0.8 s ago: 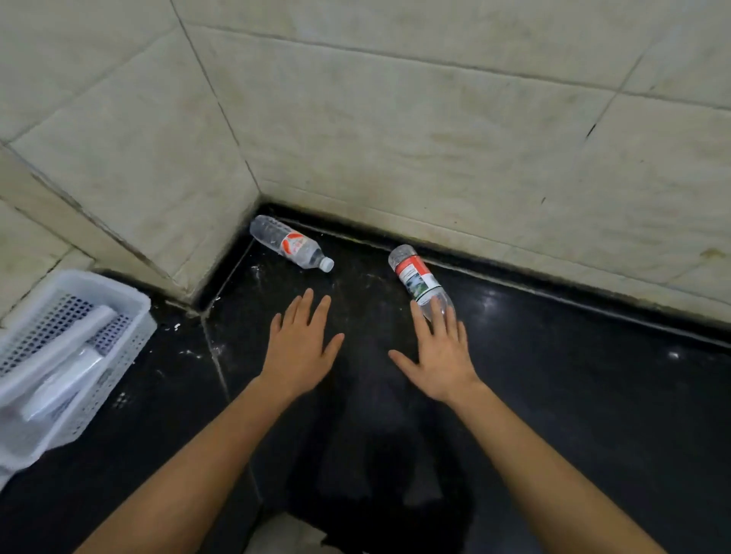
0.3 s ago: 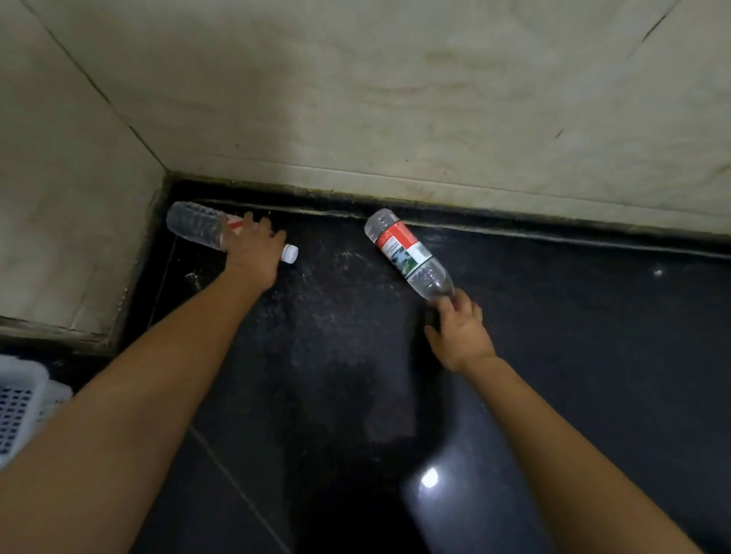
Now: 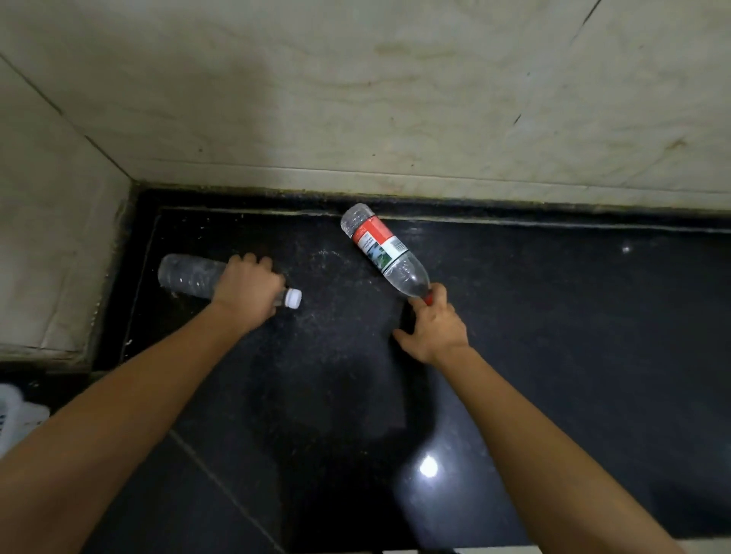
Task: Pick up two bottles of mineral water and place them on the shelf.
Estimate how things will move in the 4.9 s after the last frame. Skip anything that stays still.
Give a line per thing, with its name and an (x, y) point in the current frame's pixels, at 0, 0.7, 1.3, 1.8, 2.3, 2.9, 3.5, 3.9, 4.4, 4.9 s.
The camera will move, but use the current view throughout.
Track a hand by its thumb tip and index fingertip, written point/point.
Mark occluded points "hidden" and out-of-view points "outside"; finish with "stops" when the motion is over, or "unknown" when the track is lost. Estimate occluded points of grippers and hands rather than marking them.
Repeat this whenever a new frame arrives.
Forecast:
water bottle with white cap: (226, 283) (295, 373) (403, 369) (391, 358) (418, 360) outside hidden hidden hidden outside
water bottle with red cap: (386, 252) (474, 336) (491, 350) (506, 358) (513, 391) outside hidden hidden hidden outside
left hand: (273, 304)/(273, 281) (341, 351)/(318, 329) (397, 327)/(359, 327) (386, 312)/(354, 308) (432, 313)/(418, 310) outside unknown
right hand: (396, 332)/(410, 292) (508, 350)/(513, 335) (501, 321)/(531, 324) (517, 310)/(512, 326) (491, 400)/(537, 365) outside unknown

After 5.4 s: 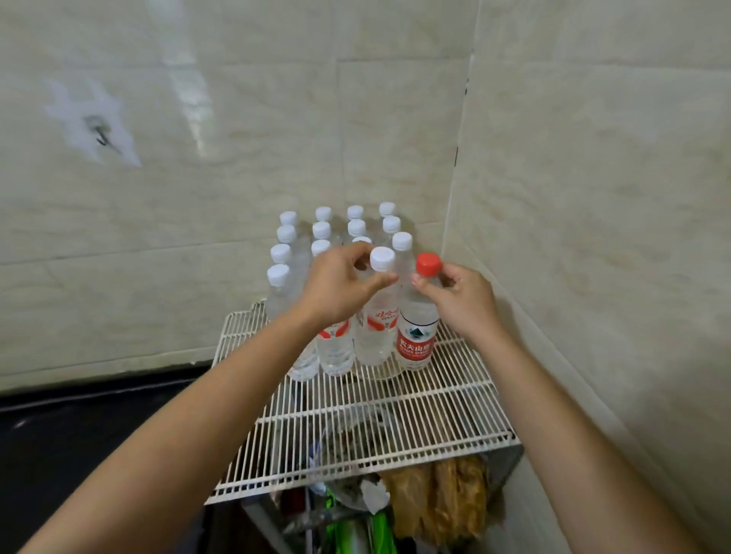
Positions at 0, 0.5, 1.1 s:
left hand: (395, 274)/(378, 266) (380, 285)/(363, 268) (380, 274)/(357, 235)
right hand: (407, 273)/(412, 267) (396, 276)/(399, 262) (394, 284)/(411, 258)

